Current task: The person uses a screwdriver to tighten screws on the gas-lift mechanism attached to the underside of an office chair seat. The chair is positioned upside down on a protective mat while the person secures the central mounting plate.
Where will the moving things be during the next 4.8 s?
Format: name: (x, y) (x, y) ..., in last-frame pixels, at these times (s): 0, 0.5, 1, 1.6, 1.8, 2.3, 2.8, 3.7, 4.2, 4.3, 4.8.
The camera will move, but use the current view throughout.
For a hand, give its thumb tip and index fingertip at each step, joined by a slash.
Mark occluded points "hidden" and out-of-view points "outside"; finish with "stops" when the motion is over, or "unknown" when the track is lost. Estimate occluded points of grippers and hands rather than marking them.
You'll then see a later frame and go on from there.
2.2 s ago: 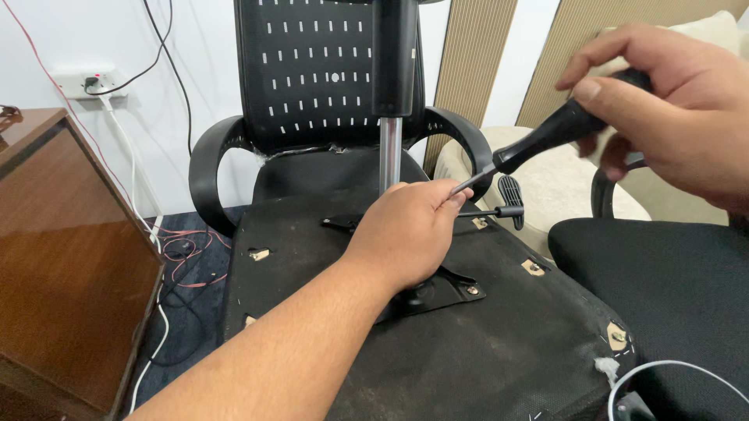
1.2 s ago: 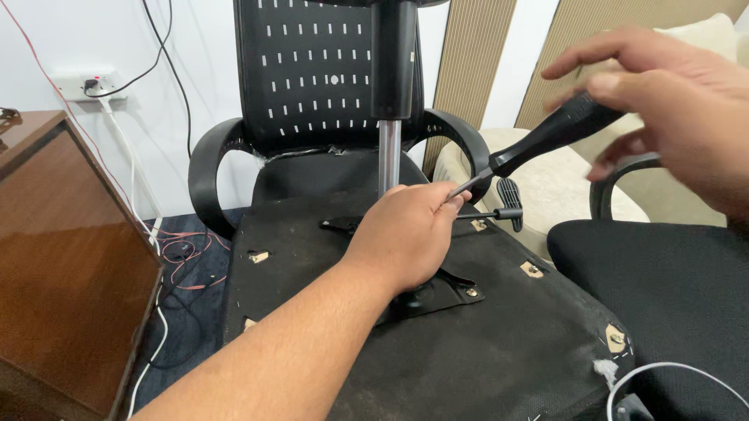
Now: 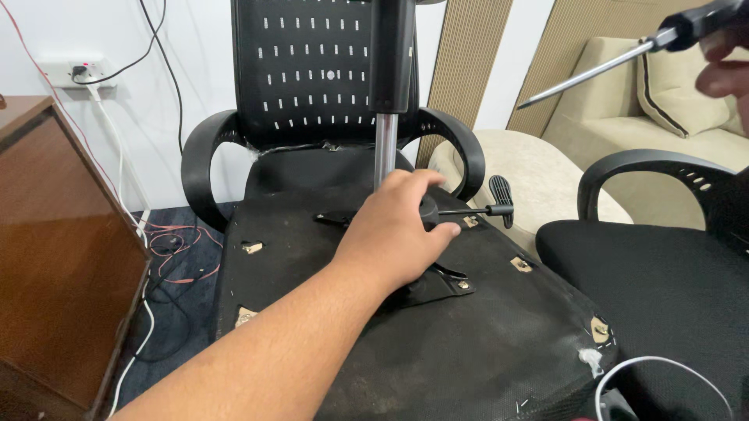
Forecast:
black-handled screwdriver: (662, 39) (557, 195) (524, 219) (551, 202) (519, 220) stops
left hand: (453, 230)/(441, 179) (439, 242)/(421, 206) (434, 248)/(424, 221) (506, 238)/(521, 205) (488, 274)/(491, 205) (471, 268)/(478, 224) (468, 267)/(478, 240) (470, 270)/(477, 237) (479, 273)/(474, 241) stops
right hand: (689, 45)/(690, 44) (597, 160)/(615, 150) (553, 189)/(563, 173) (550, 192)/(555, 176) (551, 194)/(558, 169) (545, 191)/(545, 175) (564, 188)/(545, 175) (547, 179)/(536, 181) (560, 192)/(542, 176) (563, 182)/(539, 180) (556, 179)/(541, 186)

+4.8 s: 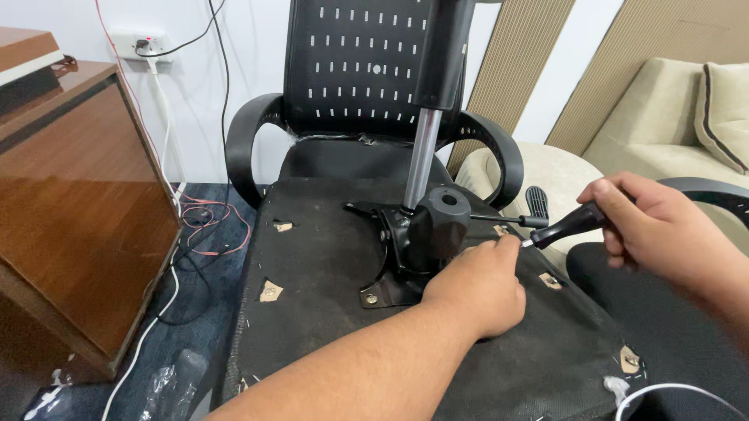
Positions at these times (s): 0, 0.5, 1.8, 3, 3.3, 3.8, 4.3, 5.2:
black-handled screwdriver: (548, 234) (546, 231) (548, 237) (547, 232) (548, 234) (481, 261) (534, 234) (527, 238)
left hand: (511, 284)/(509, 253) (511, 283)/(506, 254) (514, 288)/(505, 261) (516, 287)/(505, 260) (519, 292)/(510, 243) outside (461, 109)/(439, 92) (227, 62)/(219, 50)
right hand: (600, 194)/(582, 201) (604, 210)/(594, 194) (598, 197)/(578, 199) (598, 209)/(585, 196) (596, 201)/(583, 200) (569, 218)/(564, 220) (583, 205)/(573, 205) (583, 210)/(569, 210)

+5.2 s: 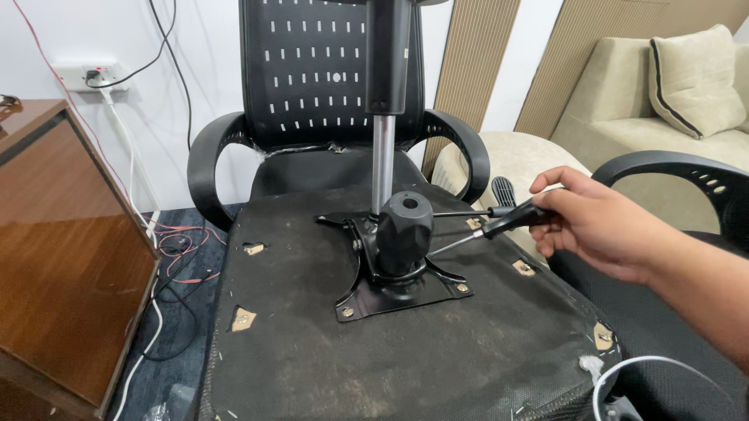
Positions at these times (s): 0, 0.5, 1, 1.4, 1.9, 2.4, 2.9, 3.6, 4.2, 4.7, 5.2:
black-handled screwdriver: (494, 228) (491, 227) (492, 222) (500, 211) (501, 220) (507, 217) (511, 223) (513, 224) (510, 221) (512, 222) (514, 227)
left hand: (160, 90)/(154, 78) (185, 89)/(174, 74) unknown
right hand: (542, 194)/(530, 196) (537, 198)/(526, 197) (538, 213)/(526, 189) (537, 199)/(527, 178) (543, 185)/(537, 178) (551, 182)/(543, 174) (554, 167)/(537, 184) (554, 173)/(541, 186) (567, 180)/(545, 181) (562, 183)/(542, 181) (555, 180)/(537, 189)

